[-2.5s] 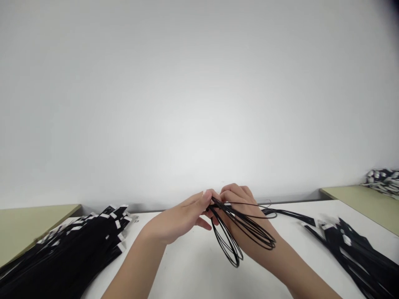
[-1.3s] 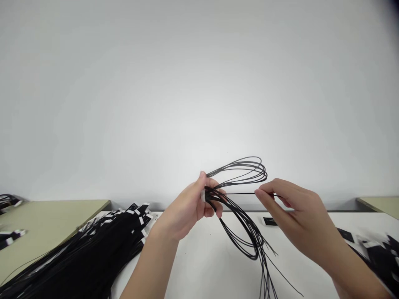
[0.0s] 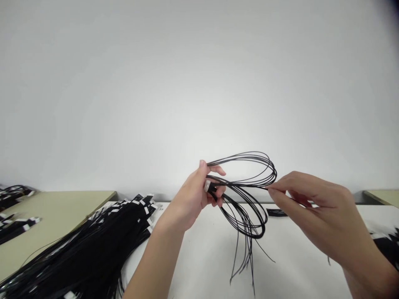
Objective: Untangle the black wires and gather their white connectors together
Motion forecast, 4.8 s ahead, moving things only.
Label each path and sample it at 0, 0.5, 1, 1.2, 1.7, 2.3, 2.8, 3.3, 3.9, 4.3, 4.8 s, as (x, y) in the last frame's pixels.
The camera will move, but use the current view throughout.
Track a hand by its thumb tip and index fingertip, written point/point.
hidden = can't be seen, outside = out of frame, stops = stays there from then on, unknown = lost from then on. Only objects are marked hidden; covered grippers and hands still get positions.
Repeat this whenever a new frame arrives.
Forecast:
looped black wire harness with white connectors: (236, 188) (237, 191) (244, 203) (248, 197) (246, 191) (248, 188) (250, 192) (255, 196) (254, 200) (254, 200) (255, 204)
left hand: (205, 160)/(223, 175) (209, 159)/(227, 177) (226, 170)/(244, 203) (226, 167)/(237, 193) (220, 164)/(231, 187) (221, 162)/(230, 187) (225, 166)/(242, 192) (224, 168)/(250, 191) (225, 168)/(256, 192) (225, 168)/(256, 194) (231, 173)/(257, 199)
right hand: (273, 192)/(274, 201) (253, 186)/(251, 185) (259, 172)/(260, 181) (268, 171)/(271, 169) (313, 182)/(309, 184) (317, 184)/(310, 182) (300, 181)/(292, 164) (284, 182)/(279, 171) (278, 193)/(270, 195) (278, 192)/(270, 195) (266, 186)/(263, 186)

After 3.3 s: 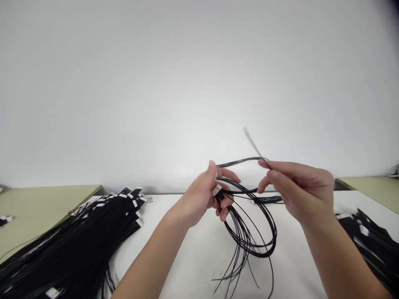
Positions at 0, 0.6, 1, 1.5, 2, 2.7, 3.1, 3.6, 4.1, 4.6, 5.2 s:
looped black wire harness with white connectors: (242, 189) (241, 191) (241, 192) (242, 196) (243, 195) (236, 177) (235, 175) (238, 185) (238, 189) stops
left hand: (213, 161)/(238, 183) (214, 161)/(244, 184) (214, 161)/(244, 186) (220, 166)/(245, 191) (219, 168)/(239, 186) (206, 155)/(228, 170) (205, 155)/(228, 170) (216, 160)/(237, 181) (212, 162)/(239, 180) (214, 163)/(239, 186) (212, 163)/(236, 188)
right hand: (270, 174)/(266, 164) (264, 185)/(256, 187) (264, 184)/(256, 187) (253, 178)/(251, 178) (246, 183)/(240, 184) (252, 184)/(255, 184) (277, 167)/(271, 170) (319, 140)/(314, 136) (252, 187)/(250, 191) stops

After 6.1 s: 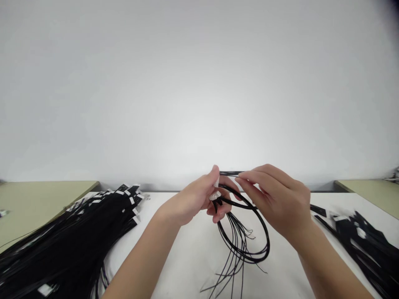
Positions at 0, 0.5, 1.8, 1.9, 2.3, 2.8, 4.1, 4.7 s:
looped black wire harness with white connectors: (239, 196) (241, 188) (239, 172) (238, 173) (237, 178) (239, 186) stops
left hand: (216, 164)/(237, 195) (216, 161)/(235, 190) (210, 156)/(237, 168) (210, 156)/(237, 170) (212, 158)/(235, 175) (215, 159)/(233, 178) (213, 158)/(236, 178) (212, 158)/(235, 175)
right hand: (247, 181)/(243, 184) (250, 176)/(254, 172) (237, 183)/(235, 185) (238, 184)/(239, 187) (302, 159)/(292, 163) (313, 165)/(307, 145) (269, 188)/(270, 194) (265, 187)/(266, 194)

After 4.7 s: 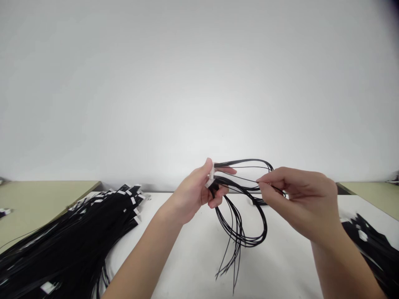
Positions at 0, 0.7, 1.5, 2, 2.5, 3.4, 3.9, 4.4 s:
looped black wire harness with white connectors: (236, 186) (238, 191) (237, 183) (233, 163) (235, 164) (238, 177) (238, 177) (238, 184)
left hand: (212, 158)/(234, 175) (221, 165)/(239, 191) (216, 160)/(237, 171) (198, 152)/(218, 152) (203, 154)/(222, 152) (215, 159)/(234, 167) (214, 158)/(232, 168) (218, 162)/(238, 175)
right hand: (264, 187)/(265, 193) (249, 181)/(246, 182) (254, 177)/(259, 165) (256, 169)/(250, 176) (238, 187)/(238, 192) (272, 161)/(267, 158) (322, 141)/(315, 138) (255, 186)/(255, 191)

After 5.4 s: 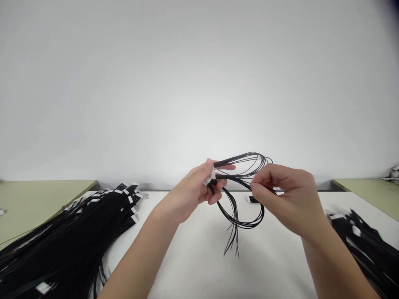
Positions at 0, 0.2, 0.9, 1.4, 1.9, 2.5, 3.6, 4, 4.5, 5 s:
looped black wire harness with white connectors: (236, 180) (235, 184) (238, 188) (239, 188) (238, 188) (238, 188) (229, 164) (237, 176) (241, 182) (242, 181)
left hand: (213, 159)/(233, 170) (216, 162)/(235, 174) (221, 166)/(241, 186) (222, 167)/(240, 185) (221, 166)/(235, 187) (222, 166)/(229, 189) (196, 149)/(216, 154) (199, 152)/(226, 159) (204, 155)/(237, 165) (211, 159)/(237, 165)
right hand: (258, 188)/(259, 194) (258, 180)/(259, 186) (245, 179)/(244, 181) (246, 179)/(244, 183) (245, 179)/(244, 182) (239, 182)/(239, 184) (266, 165)/(265, 164) (231, 183)/(226, 188) (229, 189)/(227, 192) (231, 182)/(226, 183)

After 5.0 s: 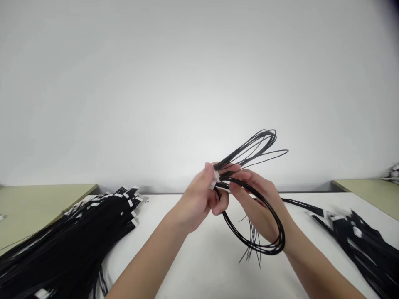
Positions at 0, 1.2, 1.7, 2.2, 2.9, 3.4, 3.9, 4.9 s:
looped black wire harness with white connectors: (243, 184) (232, 175) (233, 181) (235, 186) (237, 189) (238, 189) (239, 191) (236, 170)
left hand: (212, 163)/(238, 169) (209, 158)/(228, 166) (214, 161)/(230, 172) (215, 163)/(234, 177) (219, 168)/(240, 181) (220, 167)/(240, 169) (220, 169)/(238, 194) (202, 155)/(222, 152)
right hand: (232, 185)/(227, 186) (276, 170)/(266, 170) (348, 145)/(337, 144) (253, 183)/(246, 187) (247, 183)/(243, 186) (244, 179)/(240, 181) (244, 180)/(240, 185) (232, 186)/(234, 193)

